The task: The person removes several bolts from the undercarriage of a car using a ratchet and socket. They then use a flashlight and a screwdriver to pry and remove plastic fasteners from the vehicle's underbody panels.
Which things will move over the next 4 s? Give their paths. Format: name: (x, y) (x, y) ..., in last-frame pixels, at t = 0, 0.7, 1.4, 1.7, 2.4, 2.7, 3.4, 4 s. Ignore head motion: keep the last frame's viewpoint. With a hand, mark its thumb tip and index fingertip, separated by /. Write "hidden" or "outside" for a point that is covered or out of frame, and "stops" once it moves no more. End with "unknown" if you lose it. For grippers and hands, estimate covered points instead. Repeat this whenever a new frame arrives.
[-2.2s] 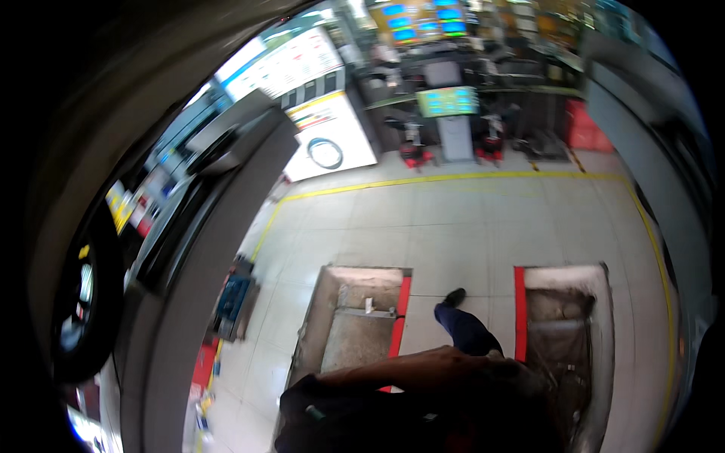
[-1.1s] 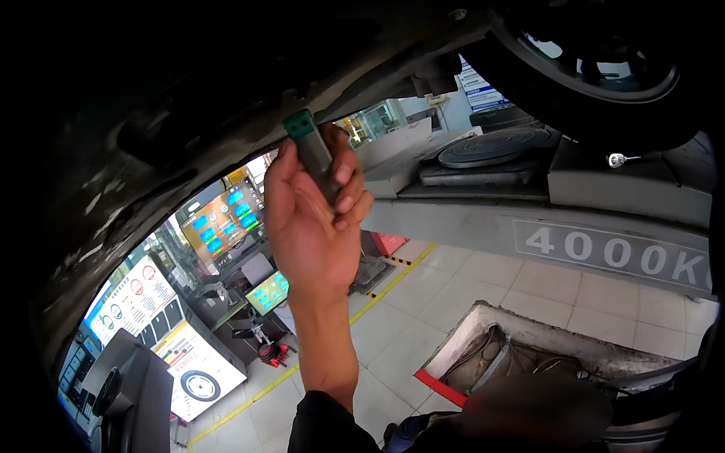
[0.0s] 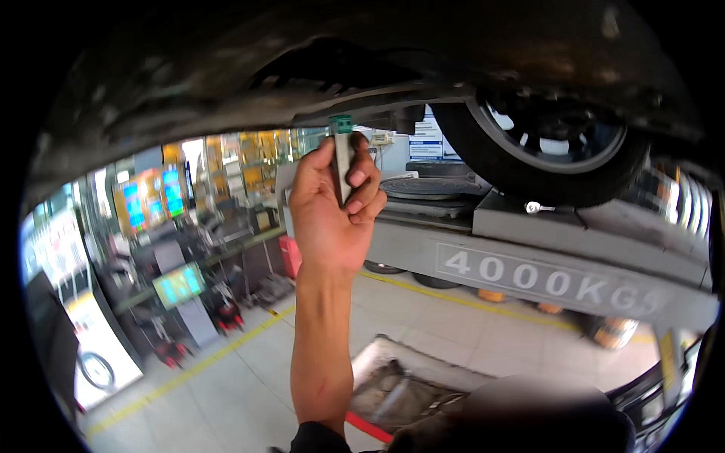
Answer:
slim grey flashlight with green cap: (342, 156) (414, 104) (312, 115) (312, 117) (316, 113) (315, 115) (329, 115) hidden
loose dirty knit work glove: hidden hidden hidden hidden hidden hidden (420, 318) (419, 251)
left hand: (335, 140)/(372, 144) (411, 98)/(428, 107) (320, 113)/(334, 128) (312, 105)/(329, 121) (314, 107)/(330, 124) (312, 105)/(327, 125) (345, 124)/(341, 133) (318, 118)/(331, 91)
right hand: (400, 442)/(384, 444) (436, 430)/(429, 434) outside outside outside outside (420, 229)/(397, 220) (430, 132)/(417, 137)

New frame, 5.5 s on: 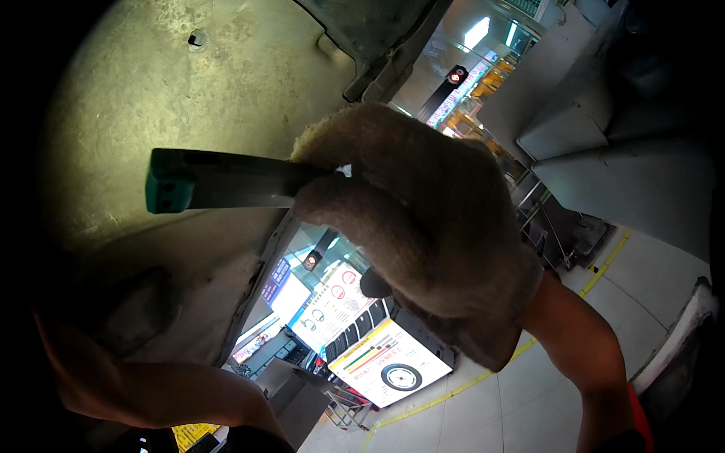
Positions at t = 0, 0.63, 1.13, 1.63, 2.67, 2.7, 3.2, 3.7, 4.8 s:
slim grey flashlight with green cap: (244, 181) (258, 146) (293, 128) (502, 289) (447, 425) (446, 420) (424, 360) (379, 365) outside
loose dirty knit work glove: (459, 331) (454, 334) (471, 368) outside (472, 432) (470, 422) (432, 354) hidden (305, 452)
right hand: (314, 201)/(333, 180) (340, 200)/(315, 176) (356, 181)/(351, 152) (512, 362)/(511, 332) (501, 400)/(492, 411) (501, 388)/(491, 398) (462, 337)/(464, 339) (377, 362)/(375, 363) (242, 399)/(238, 398)

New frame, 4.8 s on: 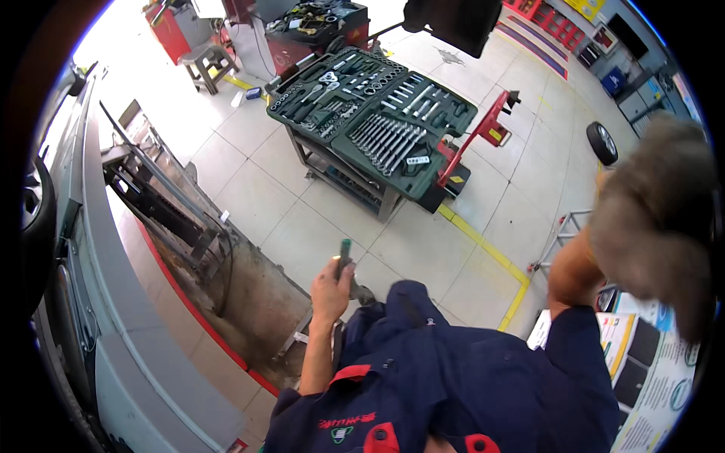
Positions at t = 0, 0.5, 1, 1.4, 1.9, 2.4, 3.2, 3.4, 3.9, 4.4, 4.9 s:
slim grey flashlight with green cap: (342, 260) (271, 300) (306, 282) (354, 386) outside outside hidden hidden hidden hidden hidden
loose dirty knit work glove: (362, 294) (305, 302) (340, 278) (366, 362) (347, 452) outside outside hidden hidden hidden hidden
green-handled screwdriver: hidden hidden hidden hidden hidden hidden outside (136, 452) hidden hidden hidden
left hand: (348, 269)/(344, 266) (277, 293)/(279, 297) (306, 275)/(313, 287) (356, 386)/(360, 374) outside outside unknown
right hand: (625, 134)/(631, 103) (345, 78)/(349, 82) (345, 73)/(342, 81) (286, 212)/(296, 211) outside outside outside outside/(137, 452) unknown

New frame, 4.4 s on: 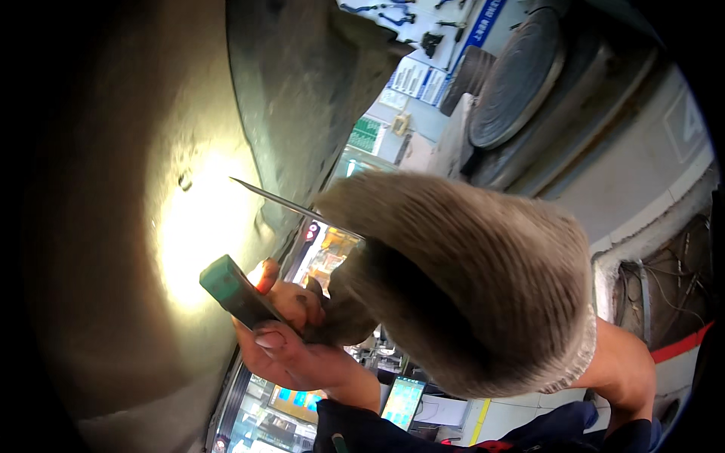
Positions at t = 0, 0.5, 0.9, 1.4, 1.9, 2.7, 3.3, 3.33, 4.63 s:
slim grey flashlight with green cap: (249, 306) (250, 277) (233, 276) (256, 268) (264, 263) (276, 256) (325, 165) (320, 155) (221, 305)
loose dirty knit work glove: (343, 318) (333, 304) (336, 302) (338, 300) (347, 292) (362, 279) (516, 234) (536, 228) (404, 336)
green-handled screwdriver: (334, 224) (243, 145) (189, 171) (208, 129) (210, 134) (215, 144) hidden hidden (283, 144)
left hand: (246, 344)/(284, 289) (256, 321)/(276, 246) (262, 319)/(273, 252) (257, 309)/(280, 236) (280, 305)/(289, 239) (276, 290)/(288, 231) (338, 226)/(378, 160) (338, 217)/(383, 151) (231, 310)/(258, 308)
right hand: (411, 299)/(375, 217) (372, 253)/(347, 207) (354, 216)/(330, 172) (331, 165)/(310, 134) (320, 149)/(298, 123) (322, 156)/(299, 130) unknown

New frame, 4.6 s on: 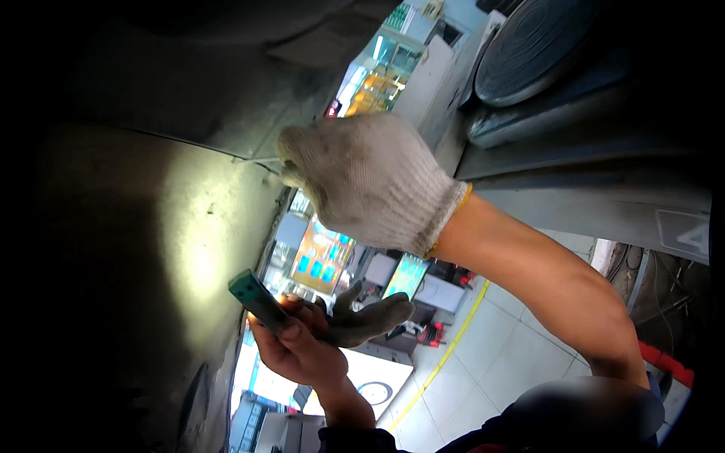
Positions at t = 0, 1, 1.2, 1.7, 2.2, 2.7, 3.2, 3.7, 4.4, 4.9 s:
slim grey flashlight with green cap: (266, 308) (295, 297) (333, 315) (266, 393) (357, 348) (355, 315) (395, 282) (293, 223) (235, 261) (267, 255)
loose dirty knit work glove: (365, 318) (392, 330) (388, 356) (376, 440) (421, 409) (403, 370) (418, 345) (382, 305) hidden hidden
green-handled screwdriver: (279, 162) (358, 262) (353, 337) (323, 417) (392, 375) (382, 338) (411, 322) (336, 287) (303, 183) (177, 253)
left hand: (276, 322)/(285, 294) (297, 320)/(309, 274) (337, 351)/(325, 297) (272, 429)/(290, 375) (361, 362)/(363, 347) (361, 326)/(372, 316) (393, 302)/(403, 288) (302, 259)/(313, 228) (262, 296)/(251, 251) (304, 266)/(272, 226)
right hand: (305, 179)/(312, 161) (359, 276)/(356, 245) (350, 364)/(359, 327) outside/(127, 436) outside (110, 326)/(58, 269) unknown

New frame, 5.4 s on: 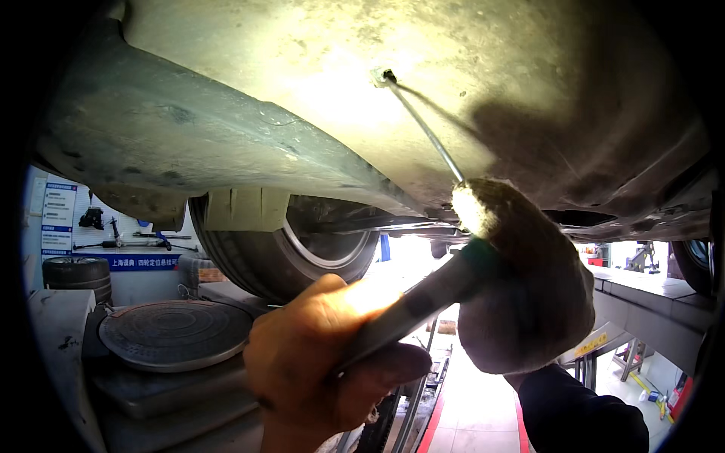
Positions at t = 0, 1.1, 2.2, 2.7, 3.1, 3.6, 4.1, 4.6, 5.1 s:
slim grey flashlight with green cap: (413, 308) (394, 332) (360, 285) (331, 290) (305, 274) (289, 254) (345, 270) (353, 279) (339, 286)
loose dirty knit work glove: hidden hidden (373, 411) (366, 400) (361, 404) (360, 385) (350, 412) (366, 400) (361, 396)
green-handled screwdriver: (459, 179) (436, 161) (436, 132) (434, 131) (431, 133) (422, 162) (420, 198) (444, 174) (447, 163)
left hand: (441, 359)/(380, 290) (406, 403)/(356, 313) (360, 360)/(325, 297) (327, 362)/(311, 303) (267, 345)/(294, 281) (278, 296)/(302, 272) (317, 321)/(321, 283) (335, 333)/(313, 296) (327, 324)/(317, 298)
right hand: (478, 271)/(467, 197) (410, 270)/(425, 199) (463, 218)/(458, 182) (365, 284)/(388, 163) (362, 257)/(373, 177) (369, 260)/(400, 166) (374, 300)/(404, 203) (412, 271)/(426, 219) (459, 224)/(429, 171)

